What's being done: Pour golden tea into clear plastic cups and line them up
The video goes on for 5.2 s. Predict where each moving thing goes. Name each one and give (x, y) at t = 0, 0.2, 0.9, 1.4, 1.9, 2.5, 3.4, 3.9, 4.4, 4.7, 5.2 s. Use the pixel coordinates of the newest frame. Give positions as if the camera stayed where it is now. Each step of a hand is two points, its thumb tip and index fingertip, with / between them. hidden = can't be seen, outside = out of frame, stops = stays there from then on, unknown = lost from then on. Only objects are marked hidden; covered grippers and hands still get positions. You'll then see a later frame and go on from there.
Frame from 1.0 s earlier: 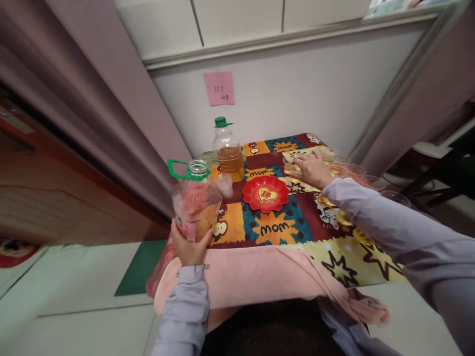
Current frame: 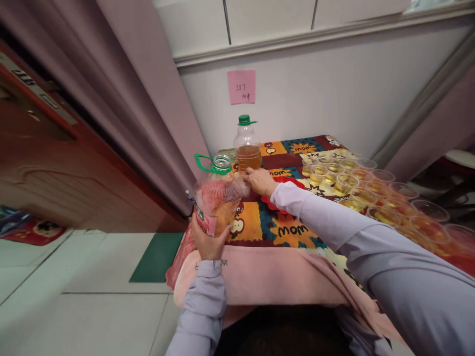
clear bottle with pink label: (217, 199) (218, 202) (219, 199) (220, 197) (222, 197) (222, 198) (226, 199) (230, 201) (234, 198) (233, 199) (231, 196)
clear plastic cup: (242, 183) (241, 185) (247, 158) (291, 182) (285, 189) stops
left hand: (228, 225)/(195, 212) (228, 225)/(196, 212) (229, 225)/(196, 212) (230, 224)/(197, 210) (231, 225)/(197, 210) (232, 224)/(198, 210) (233, 224)/(199, 210) (193, 218)/(199, 214) (194, 214)/(206, 202) (188, 217)/(206, 202) (193, 208)/(204, 199)
right hand: (245, 180)/(245, 182) (245, 182)/(244, 183) (251, 160)/(249, 161) (297, 179)/(294, 179) (289, 185)/(288, 166) (283, 191)/(287, 172) (259, 186)/(264, 166) (251, 183)/(250, 175) (260, 179)/(256, 175) (262, 178)/(257, 177) (267, 177)/(258, 179)

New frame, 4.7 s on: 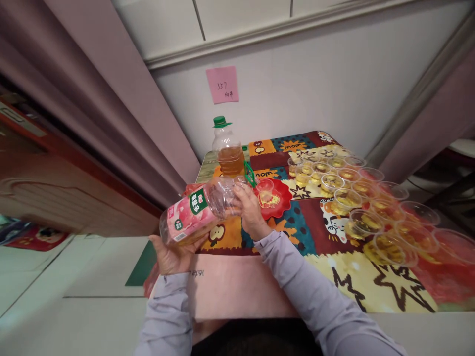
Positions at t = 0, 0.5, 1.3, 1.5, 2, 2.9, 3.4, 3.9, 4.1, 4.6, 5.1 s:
clear bottle with pink label: (206, 209) (206, 204) (207, 201) (207, 200) (209, 197) (210, 194) (208, 193) stops
left hand: (152, 231)/(182, 211) (161, 221)/(179, 208) (163, 211)/(180, 203) (165, 209)/(180, 201) (168, 205)/(183, 196) (170, 198)/(183, 192) (168, 198)/(183, 191) (166, 197)/(181, 191) (165, 197)/(178, 191) stops
right hand: (234, 186)/(233, 183) (242, 184)/(237, 184) (247, 184)/(239, 184) (248, 184)/(239, 184) (250, 184)/(240, 185) (251, 183)/(240, 184) stops

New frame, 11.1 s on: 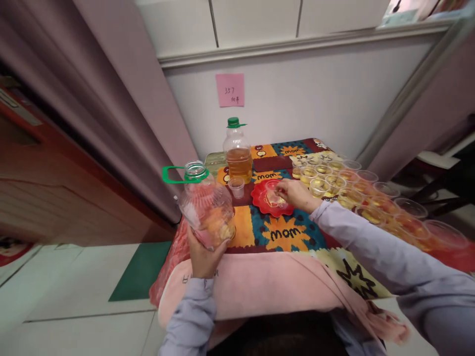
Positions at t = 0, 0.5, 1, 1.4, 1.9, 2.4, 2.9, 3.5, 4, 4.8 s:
clear bottle with pink label: hidden (206, 206) (203, 197) (217, 192) (225, 209) (218, 209) (221, 203) (224, 195) (225, 192) (226, 189)
right hand: (278, 192)/(277, 194) (277, 189)/(277, 178) (273, 198)/(277, 177) (249, 191)/(249, 177) (245, 186)/(240, 191) (245, 182)/(240, 187) (258, 182)/(244, 188) (263, 180)/(245, 184) (264, 179)/(246, 184) (267, 177)/(248, 182)

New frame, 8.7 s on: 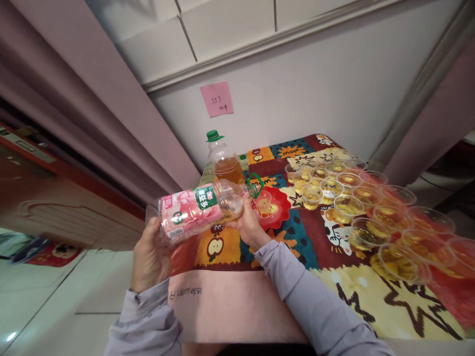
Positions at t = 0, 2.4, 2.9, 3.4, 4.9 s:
clear bottle with pink label: (198, 209) hidden (195, 218) (192, 219) hidden
clear plastic cup: (264, 204) (259, 202) (271, 190) (322, 212) hidden
right hand: (247, 191)/(229, 195) (263, 210)/(254, 190) (276, 197)/(269, 175) (319, 220)/(315, 205) (227, 200)/(226, 201)

